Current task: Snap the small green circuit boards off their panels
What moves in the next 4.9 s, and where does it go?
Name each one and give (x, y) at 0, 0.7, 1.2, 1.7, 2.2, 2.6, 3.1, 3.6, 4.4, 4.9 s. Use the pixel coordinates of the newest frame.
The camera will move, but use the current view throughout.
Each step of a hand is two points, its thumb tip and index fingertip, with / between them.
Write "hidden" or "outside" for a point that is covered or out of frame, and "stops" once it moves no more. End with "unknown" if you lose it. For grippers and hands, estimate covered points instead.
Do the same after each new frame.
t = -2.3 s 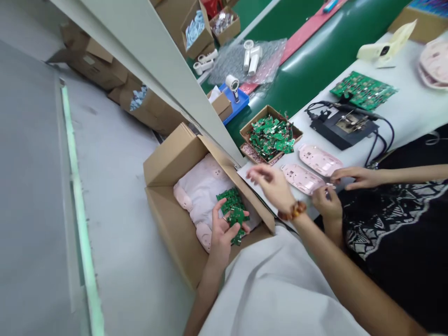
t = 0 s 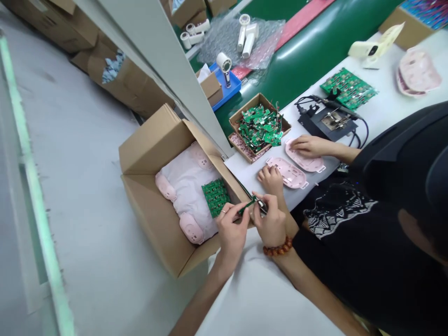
stack of green circuit board panels: (216, 197) (216, 197) (216, 198) (213, 195) (200, 203) (228, 204) (263, 179) (253, 179) stops
left hand: (243, 208)/(246, 203) (208, 196)/(207, 191) (216, 208)/(207, 201) (219, 200)/(214, 196) (201, 205)/(196, 199) (223, 210)/(216, 196) (246, 195)/(243, 181) (258, 195)/(250, 178) (257, 197)/(258, 185) (250, 202)/(251, 187)

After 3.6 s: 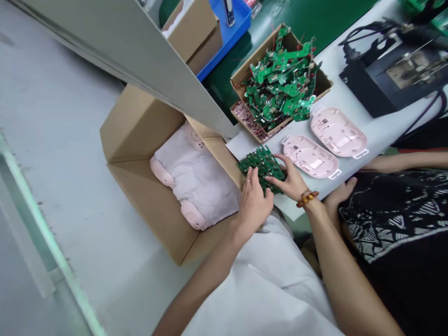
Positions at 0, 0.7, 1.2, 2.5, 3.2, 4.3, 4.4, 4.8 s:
stack of green circuit board panels: (262, 169) (259, 166) (260, 168) (265, 186) stops
green circuit board panel: hidden hidden (266, 184) (218, 298) (211, 306) (210, 295) (210, 298) (213, 308)
left hand: (267, 191)/(258, 168) (266, 192)/(268, 176) (257, 200)/(259, 181) (212, 281)/(214, 251) (197, 283)/(202, 258) (191, 274)/(199, 246) (190, 272)/(198, 244) (194, 278)/(201, 250)

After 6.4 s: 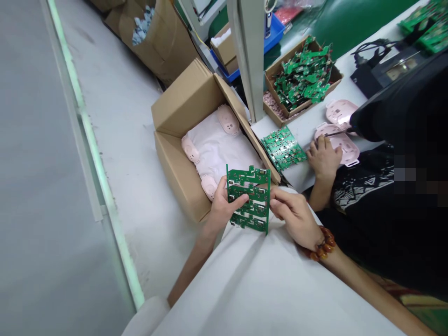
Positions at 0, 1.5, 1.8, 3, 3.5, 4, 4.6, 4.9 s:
green circuit board panel: (249, 199) hidden (239, 196) (238, 194) (242, 196) (241, 191) (247, 184) (248, 176)
right hand: (268, 198)/(278, 212) (320, 110)/(323, 124) (253, 191)/(259, 202) (255, 200)/(266, 211) (261, 205)/(274, 219) (263, 199)/(268, 206) (268, 193)/(268, 197) (266, 185)/(266, 191)

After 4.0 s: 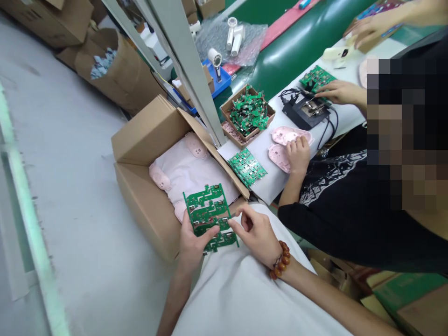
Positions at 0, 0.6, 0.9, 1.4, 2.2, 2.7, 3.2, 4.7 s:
green circuit board panel: (210, 218) (215, 210) (214, 202) (221, 193) (224, 199) (212, 210) (217, 219) (214, 218)
left hand: (220, 227)/(203, 208) (225, 216)/(209, 198) (227, 204)/(205, 190) (225, 196)/(202, 179) (229, 206)/(218, 193) (222, 217)/(208, 199) (223, 229)/(208, 207) (221, 225)/(209, 207)
right hand: (231, 222)/(237, 228) (235, 215)/(235, 219) (232, 207)/(233, 213) (237, 195)/(239, 205) (238, 205)/(254, 217) (235, 220)/(241, 233) (232, 231)/(247, 240) (232, 233)/(245, 248)

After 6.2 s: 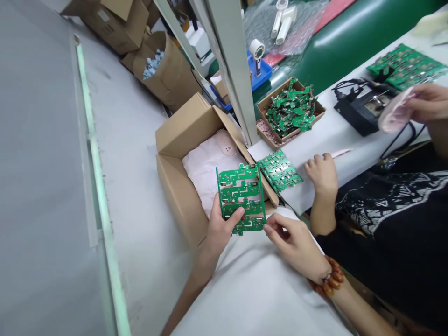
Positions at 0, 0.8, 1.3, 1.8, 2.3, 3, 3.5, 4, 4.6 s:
green circuit board panel: (241, 199) (257, 203) (234, 193) (230, 193) (246, 199) (250, 216) (249, 219) (245, 220) (243, 218)
thin green panel edge strip: hidden (278, 205) (295, 167) (293, 171) hidden hidden hidden hidden hidden
left hand: (245, 207)/(234, 194) (269, 232)/(247, 196) (242, 207)/(225, 184) (246, 206)/(218, 185) (228, 199)/(237, 197) (249, 191)/(247, 195) (251, 195)/(248, 200) (247, 197)/(244, 202) (245, 196)/(241, 200)
right hand: (264, 225)/(271, 237) (277, 230)/(291, 249) (297, 180)/(295, 185) (277, 175)/(277, 182) (270, 194)/(268, 188) (268, 199)/(275, 211) (270, 198)/(282, 212) (266, 196)/(278, 210) (261, 196)/(279, 209)

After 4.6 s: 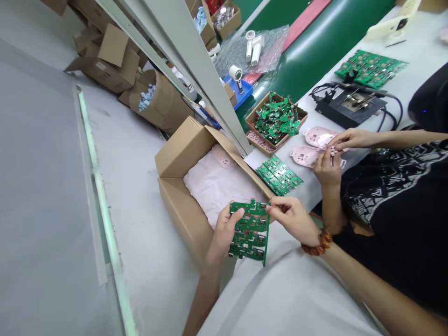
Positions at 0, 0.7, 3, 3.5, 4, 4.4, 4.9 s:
green circuit board panel: (249, 231) (249, 232) (238, 223) (248, 244) (247, 249) (245, 249) (246, 252)
right hand: (262, 205)/(282, 216) (264, 207)/(277, 221) (256, 221)/(266, 229) (257, 246)/(272, 252) (257, 251)/(273, 265) (257, 252)/(275, 268) (259, 255)/(276, 271)

